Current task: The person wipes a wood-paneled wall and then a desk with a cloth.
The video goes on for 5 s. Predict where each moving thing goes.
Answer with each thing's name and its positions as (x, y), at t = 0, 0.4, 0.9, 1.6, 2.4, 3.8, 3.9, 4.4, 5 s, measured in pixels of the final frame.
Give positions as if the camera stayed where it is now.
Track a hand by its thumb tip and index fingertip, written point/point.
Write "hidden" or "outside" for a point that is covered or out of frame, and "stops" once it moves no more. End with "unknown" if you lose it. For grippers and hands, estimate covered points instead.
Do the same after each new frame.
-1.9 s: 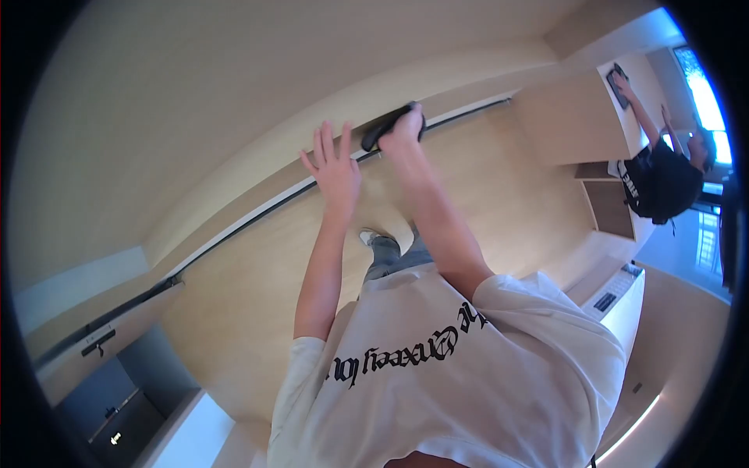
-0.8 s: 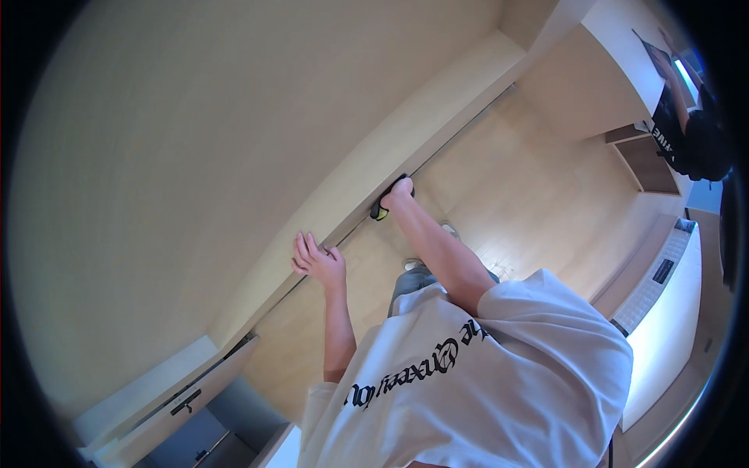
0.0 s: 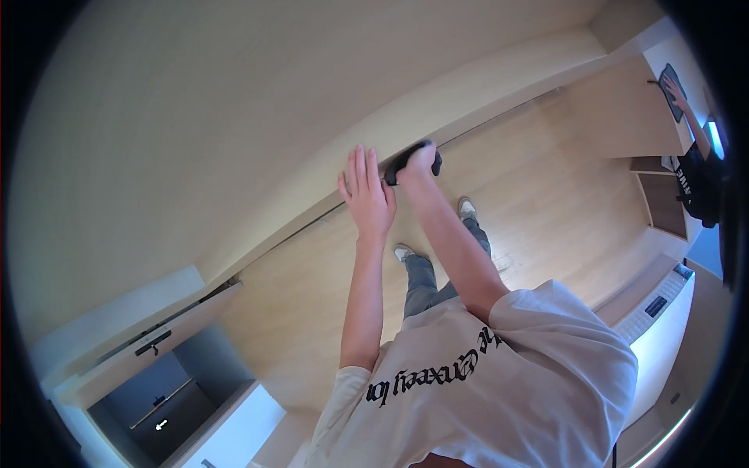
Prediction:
dark gray and yellow cleaning cloth: (410, 159) (420, 140) (405, 149) (377, 174) (359, 191) (385, 162) (357, 181) (378, 168) (360, 176)
left hand: (382, 184)/(366, 153) (312, 203)/(285, 179) (315, 208)/(282, 187) (363, 216)/(367, 208) (367, 166)/(360, 183) (386, 153)/(371, 160) (360, 169)/(353, 172) (382, 154)/(372, 164) (374, 161)/(360, 174)
right hand: (428, 138)/(407, 136) (433, 127)/(432, 127) (426, 134)/(411, 128) (395, 150)/(379, 144) (374, 130)/(363, 133) (368, 161)/(333, 162) (369, 161)/(333, 160) stops

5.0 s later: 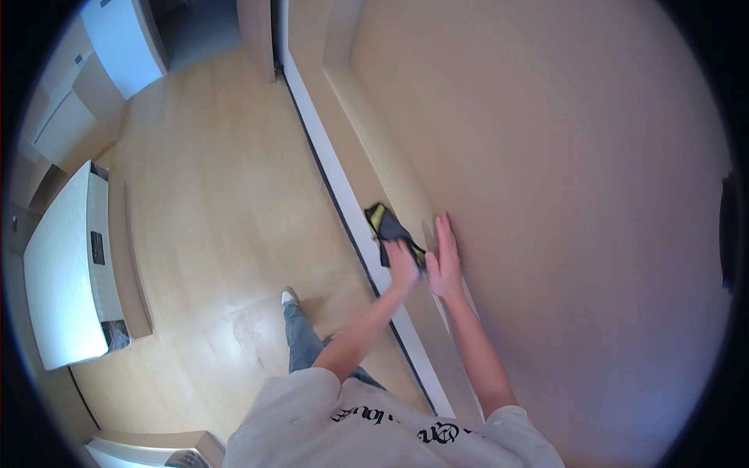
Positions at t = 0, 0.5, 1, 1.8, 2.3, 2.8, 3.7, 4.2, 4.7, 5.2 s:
dark gray and yellow cleaning cloth: (393, 233) (351, 183) (407, 249) (376, 194) (388, 201) (367, 172) (330, 166) (358, 184) (359, 154) (322, 106)
left hand: (408, 248)/(394, 232) (344, 170)/(350, 169) (418, 246)/(417, 240) (388, 196)/(386, 198) (407, 209)/(407, 202) (375, 169)/(373, 169) (334, 163)/(333, 163) (357, 188)/(355, 186) (366, 152)/(361, 150) (324, 100)/(321, 102)
right hand: (427, 254)/(440, 220) (419, 262)/(421, 224) (408, 195)/(406, 166) (405, 183)/(400, 154) (401, 181)/(397, 155) (395, 187)/(392, 156) (383, 195)/(377, 164) (392, 196)/(391, 173) (382, 161)/(384, 140) (339, 106)/(349, 85)

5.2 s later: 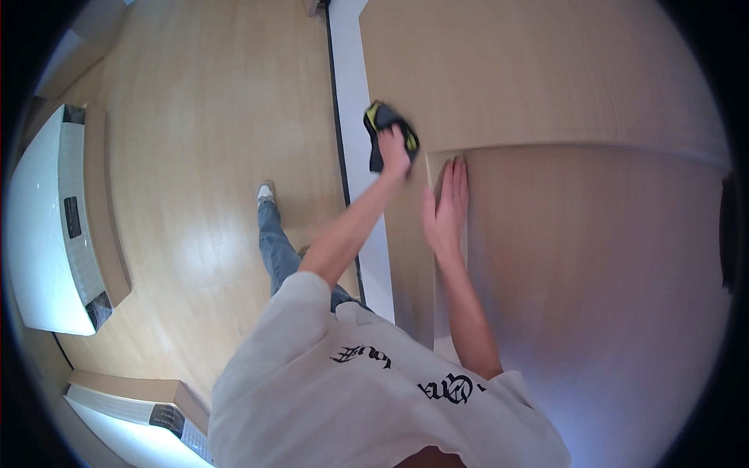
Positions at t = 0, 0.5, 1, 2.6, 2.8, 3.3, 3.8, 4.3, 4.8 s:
dark gray and yellow cleaning cloth: (390, 131) (382, 136) (414, 164) (382, 76) (418, 123) (375, 55) (379, 61) outside hidden
left hand: (396, 127)/(390, 122) (384, 128)/(386, 131) (426, 175)/(418, 162) (367, 56)/(362, 56) (425, 135)/(408, 118) (375, 41)/(374, 48) (378, 51)/(379, 59) outside unknown
right hand: (426, 190)/(449, 163) (435, 213)/(458, 182) (642, 232)/(683, 230) (625, 136)/(648, 167) (628, 164)/(641, 190) (629, 221)/(634, 236) (605, 242)/(618, 269) (592, 200)/(599, 234) (600, 165)/(610, 204)

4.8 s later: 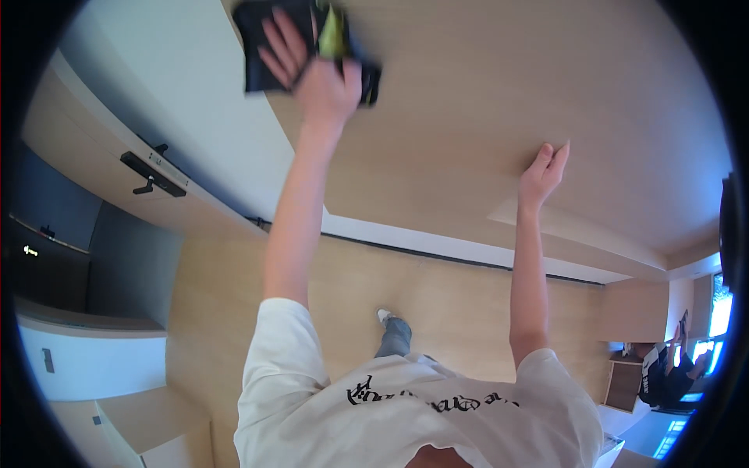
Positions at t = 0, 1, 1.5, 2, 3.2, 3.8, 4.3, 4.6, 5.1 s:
dark gray and yellow cleaning cloth: (307, 49) (374, 49) hidden hidden hidden (474, 192) hidden outside outside
left hand: (349, 57)/(326, 10) (351, 71)/(368, 30) (316, 39)/(267, 2) (305, 46)/(257, 10) (277, 50)/(260, 43) (236, 66)/(237, 62) (276, 72)/(269, 62) (257, 67)/(250, 58) unknown
right hand: (545, 142)/(563, 134) (367, 124)/(370, 99) unknown

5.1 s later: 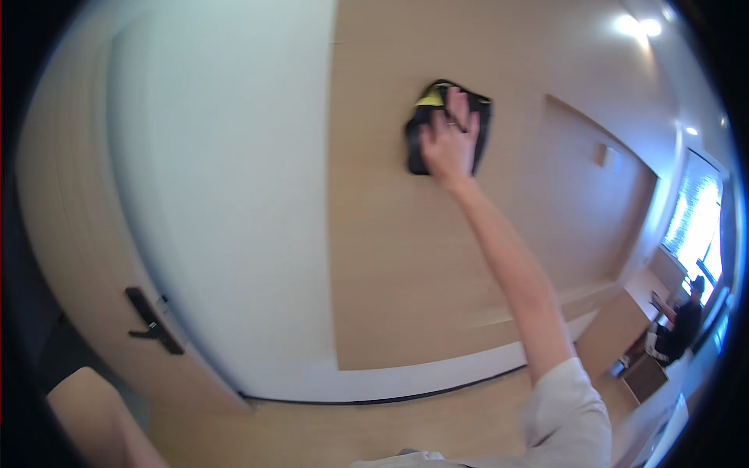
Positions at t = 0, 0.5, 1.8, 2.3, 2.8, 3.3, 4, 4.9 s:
dark gray and yellow cleaning cloth: (448, 129) (427, 66) (396, 91) (448, 95) (432, 65) (450, 58) (511, 58) (478, 37)
left hand: (110, 102)/(123, 68) (185, 110)/(189, 80) unknown
right hand: (421, 124)/(434, 108) (400, 54)/(419, 34) (373, 102)/(365, 67) (428, 94)/(438, 80) (411, 55)/(434, 37) (422, 60)/(429, 25) (491, 41)/(511, 33) (455, 27)/(468, 6)

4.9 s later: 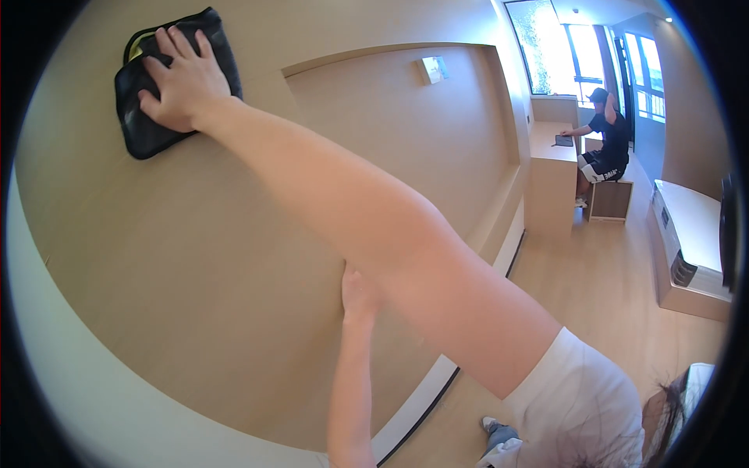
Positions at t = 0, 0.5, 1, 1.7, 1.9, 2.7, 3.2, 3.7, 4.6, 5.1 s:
dark gray and yellow cleaning cloth: (176, 82) (307, 53) (312, 53) (262, 54) (304, 42) (435, 36) (439, 39) (470, 42) (458, 42) (462, 40)
left hand: (390, 270)/(386, 255) (351, 275)/(341, 248) (340, 284)/(325, 259) (329, 289)/(320, 265) (327, 297)/(317, 270) (312, 316)/(306, 294) (407, 88)/(423, 57) (413, 47)/(434, 25) (413, 46)/(432, 27) (436, 55)/(452, 34)
right hand: (139, 99)/(146, 58) (285, 59)/(285, 31) (289, 56)/(290, 33) (255, 86)/(243, 34) (295, 69)/(289, 21) (424, 51)/(429, 26) (428, 53)/(436, 29) (461, 48)/(468, 34) (449, 52)/(457, 32) (455, 51)/(462, 33)

